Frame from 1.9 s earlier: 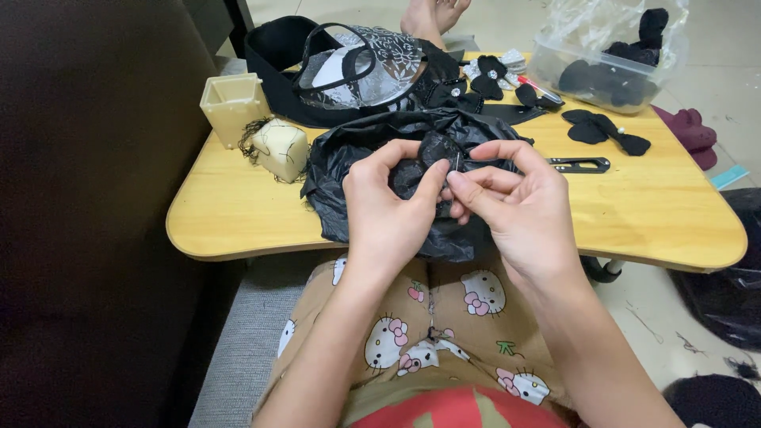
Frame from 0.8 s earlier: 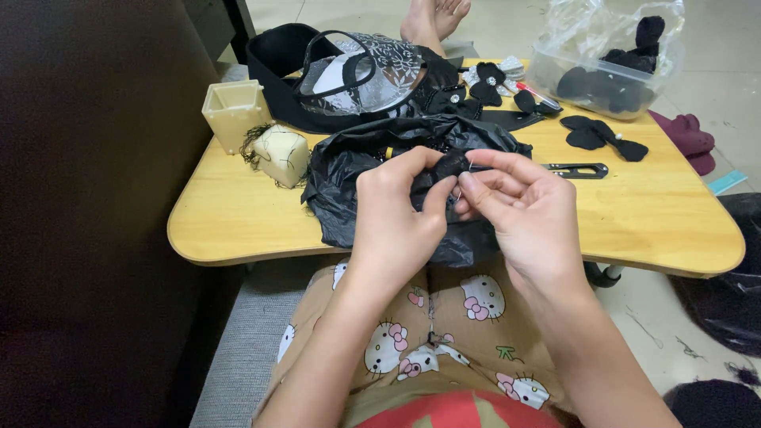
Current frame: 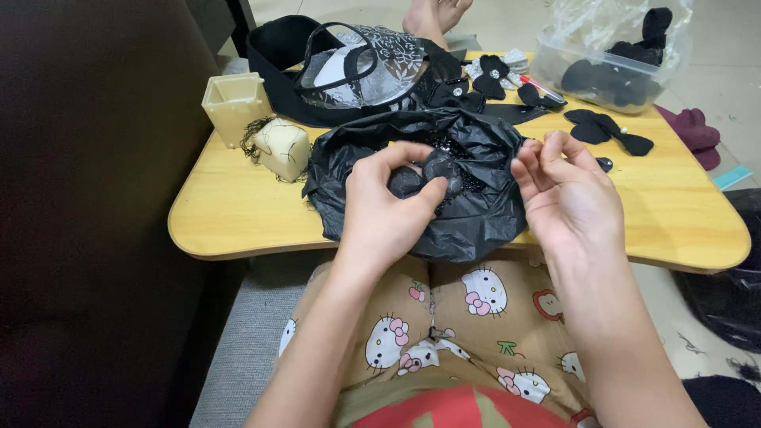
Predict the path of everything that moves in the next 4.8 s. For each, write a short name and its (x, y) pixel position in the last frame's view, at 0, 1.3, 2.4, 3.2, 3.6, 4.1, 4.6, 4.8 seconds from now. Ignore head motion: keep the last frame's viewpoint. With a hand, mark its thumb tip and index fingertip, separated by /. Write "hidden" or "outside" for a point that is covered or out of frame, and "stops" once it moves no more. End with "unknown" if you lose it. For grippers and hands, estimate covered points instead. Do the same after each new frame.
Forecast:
black fabric bow: (427, 176) hidden (451, 214) (423, 193) hidden hidden hidden (355, 127)
black metal thread snips: (603, 164) (557, 152) (472, 203) (563, 128) (585, 140) stops
left hand: (432, 180)/(439, 159) (429, 164)/(425, 179) (460, 175)/(463, 188) (423, 153)/(419, 168) (438, 128)/(443, 137) (400, 116)/(405, 131) (400, 124)/(398, 128) (374, 114)/(367, 93)
right hand: (554, 134)/(548, 136) (570, 142)/(568, 159) (462, 159)/(473, 241) (570, 109)/(579, 153) (448, 120)/(428, 115) (453, 141)/(448, 156) (469, 132)/(463, 137) (471, 132)/(460, 134)

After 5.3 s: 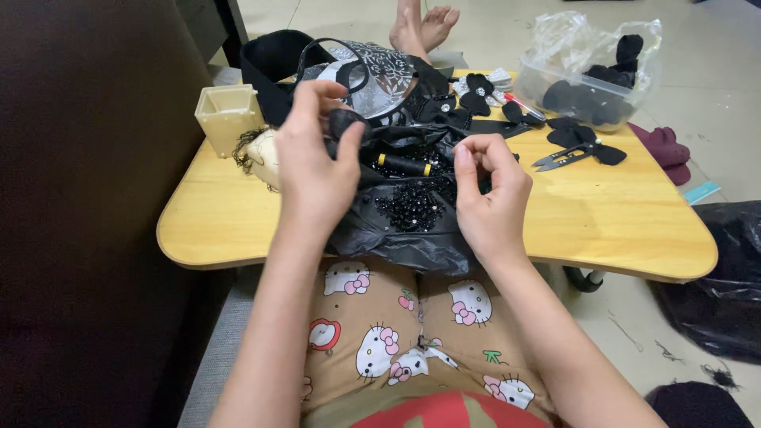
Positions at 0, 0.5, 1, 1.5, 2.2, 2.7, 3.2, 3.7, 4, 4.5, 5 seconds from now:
left hand: (356, 125)/(342, 96) (405, 159)/(413, 125) (432, 164)/(427, 162) (425, 162)/(414, 172) (256, 147)/(242, 119) (368, 166)/(376, 157) (410, 175)/(412, 172) (424, 179)/(426, 168) (400, 162)/(408, 159) (393, 161)/(399, 159) (394, 161)/(401, 158)
right hand: (463, 149)/(457, 158) (455, 148)/(446, 154) (443, 153)/(436, 165) (439, 159)/(435, 174) (482, 144)/(471, 154) (477, 149)/(465, 153) (445, 160)/(438, 162) (426, 174)/(420, 179) (440, 165)/(437, 152) (521, 115)/(517, 105) (520, 117)/(532, 117)

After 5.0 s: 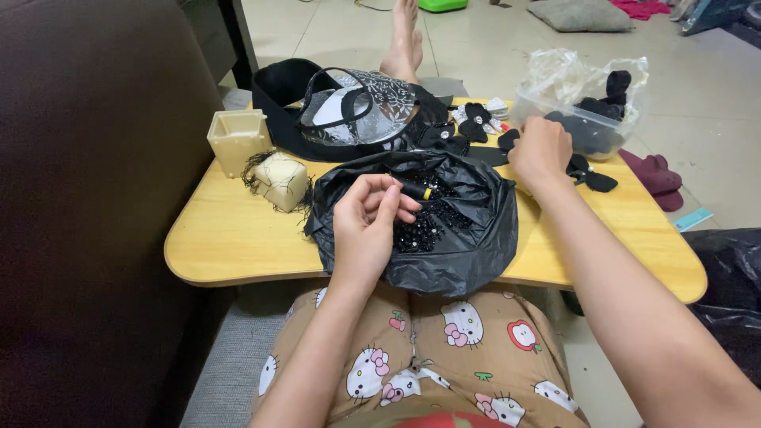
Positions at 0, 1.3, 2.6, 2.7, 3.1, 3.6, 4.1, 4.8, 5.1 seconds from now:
red needle threader with clear cap: (507, 127) (436, 223) (461, 246) (462, 247) (460, 249) (460, 251) (462, 253) (468, 254) hidden
left hand: (395, 187)/(402, 184) (431, 187)/(432, 187) (421, 200)/(423, 181) (421, 201)/(423, 181) (419, 202)/(424, 185) (419, 203)/(424, 187) (418, 203)/(426, 189) (427, 204)/(428, 197) (427, 202)/(430, 209)
right hand: (515, 145)/(526, 146) (447, 178)/(441, 176) (426, 192)/(425, 191) (426, 192)/(425, 191) (426, 195)/(425, 194) (427, 197)/(426, 195) (429, 196)/(428, 195) (431, 204)/(430, 201) (428, 220)/(426, 215)

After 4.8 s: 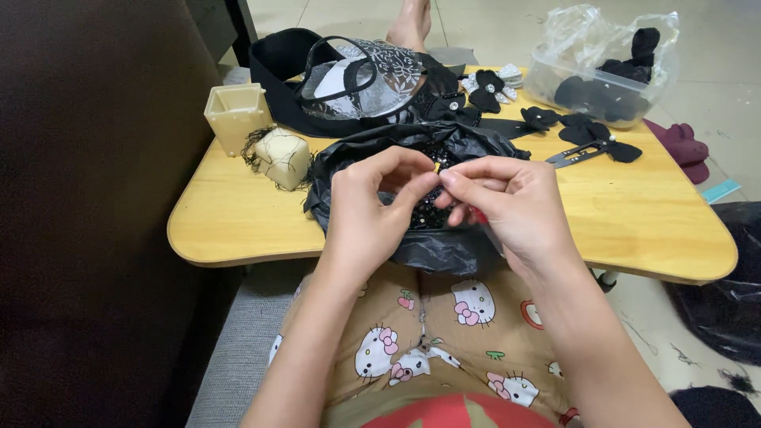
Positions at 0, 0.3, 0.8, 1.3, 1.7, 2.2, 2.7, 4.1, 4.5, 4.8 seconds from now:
black thread spool with yellow ends: (432, 166) (432, 166) (432, 166) (432, 166) (432, 166) (431, 137) (467, 170) (507, 160) (507, 164) (489, 172)
left hand: (436, 174)/(438, 166) (436, 172)/(439, 180) (437, 177)/(437, 189) (412, 169)/(416, 182) (387, 148)/(387, 149) (419, 150)/(411, 133) (453, 189)/(447, 160) (352, 128)/(369, 133) (443, 152)/(447, 120) (465, 193)/(465, 189)
right hand: (440, 175)/(440, 172) (437, 192)/(436, 186) (442, 199)/(435, 191) (437, 204)/(434, 188) (457, 193)/(455, 179) (482, 169)/(473, 172) (474, 159)/(474, 158) (522, 145)/(510, 155) (514, 152)/(504, 158) (499, 158)/(490, 163)

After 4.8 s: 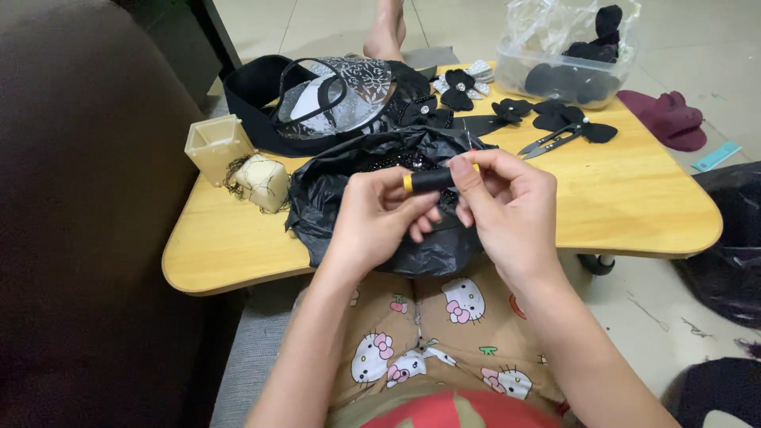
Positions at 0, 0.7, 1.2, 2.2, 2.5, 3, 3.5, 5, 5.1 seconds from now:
black thread spool with yellow ends: (439, 178) (454, 169) (431, 184) (419, 183) (396, 200) (437, 168) (367, 166) stops
red needle threader with clear cap: hidden hidden hidden hidden hidden hidden (415, 133) (403, 160) (397, 164)
left hand: (437, 197)/(436, 193) (331, 151)/(350, 179) (425, 175)/(421, 163) (399, 175)/(400, 186) (388, 187)/(394, 186) (277, 189)/(285, 193) (314, 163)/(328, 150) (374, 175)/(380, 195) (384, 175)/(389, 188)
right hand: (459, 161)/(451, 166) (487, 147)/(468, 160) (463, 153)/(446, 170) (470, 153)/(453, 166) (446, 165)/(439, 172) (482, 141)/(480, 150) (394, 156)/(390, 150) (385, 177)/(383, 181) (378, 178)/(377, 187)

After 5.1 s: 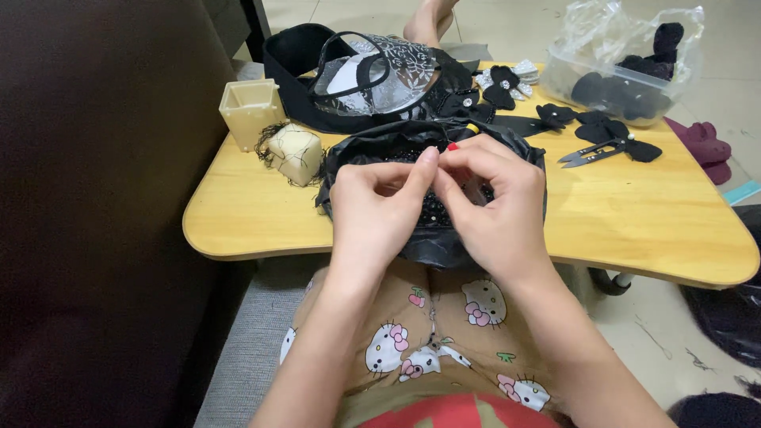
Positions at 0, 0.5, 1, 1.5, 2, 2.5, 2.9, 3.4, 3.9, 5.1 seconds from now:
red needle threader with clear cap: (453, 149) (443, 160) (451, 170) (445, 181) (446, 191) (445, 191) (443, 191) (440, 194) (437, 196) (458, 176)
left hand: (434, 159)/(436, 174) (407, 142)/(410, 138) (406, 151)/(415, 150) (417, 163)/(425, 167) (422, 165)/(430, 170) (424, 168)/(433, 169) (426, 169)/(430, 157) (428, 170)/(438, 150) (433, 173)/(438, 179) (443, 180)/(462, 167)
right hand: (429, 161)/(428, 170) (423, 175)/(415, 182) (436, 184)/(426, 192) (454, 167)/(444, 212) (462, 165)/(457, 207) (461, 166)/(458, 209) (460, 166)/(456, 210) (452, 173)/(452, 216) (440, 181)/(440, 224) (470, 166)/(453, 197)

